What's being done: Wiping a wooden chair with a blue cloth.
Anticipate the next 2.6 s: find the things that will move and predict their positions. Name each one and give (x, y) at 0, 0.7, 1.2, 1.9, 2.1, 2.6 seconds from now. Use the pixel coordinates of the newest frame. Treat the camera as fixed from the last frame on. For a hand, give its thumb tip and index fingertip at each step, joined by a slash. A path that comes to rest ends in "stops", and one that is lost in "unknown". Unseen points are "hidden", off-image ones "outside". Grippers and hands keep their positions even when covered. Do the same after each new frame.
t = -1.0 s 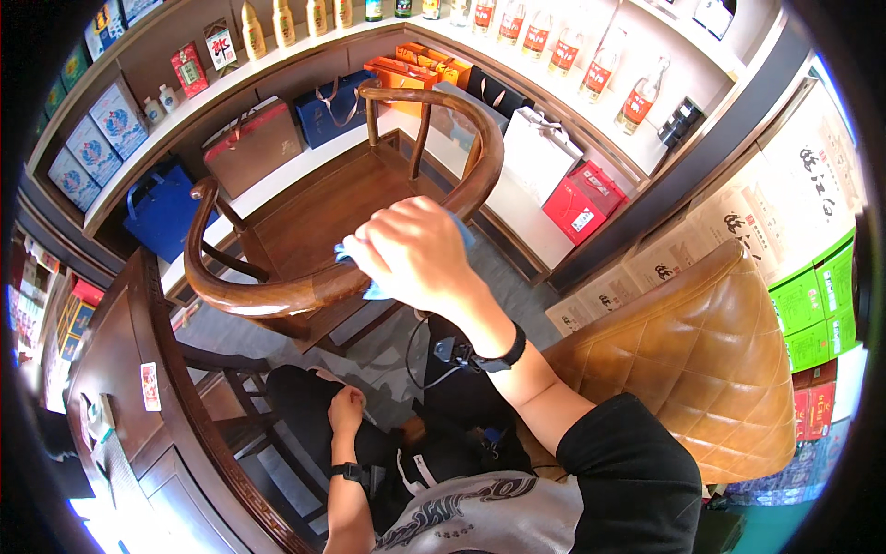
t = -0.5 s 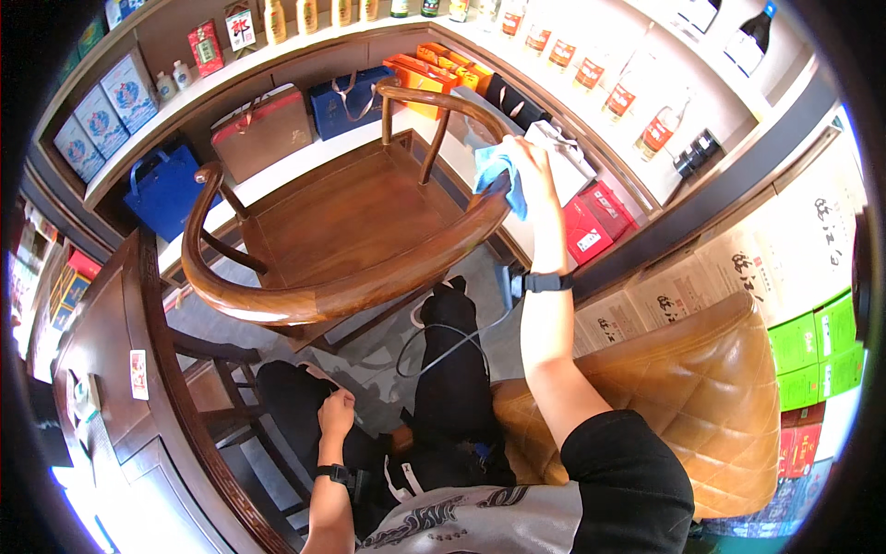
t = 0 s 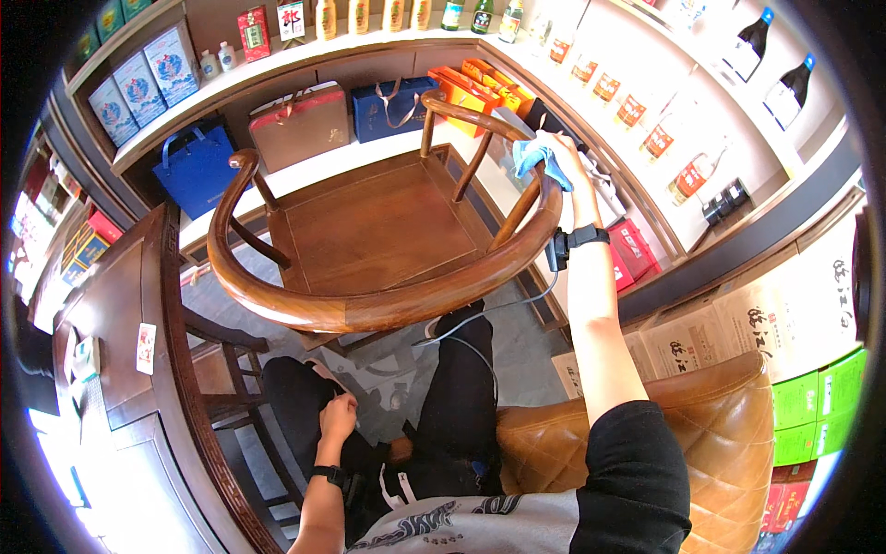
blue cleaning cloth: (540, 161) (527, 220) (401, 302) (374, 282) (390, 291) (298, 296)
left hand: (350, 406)/(353, 404) (356, 398)/(360, 397) (342, 384)/(353, 380) (437, 298)/(398, 240) (425, 279)/(406, 259) (294, 284)/(294, 258)
right hand: (541, 134)/(538, 145) (530, 184)/(521, 204) (325, 261)/(357, 278) (416, 236)/(412, 175) (487, 194)/(469, 189) (483, 247)/(475, 252)

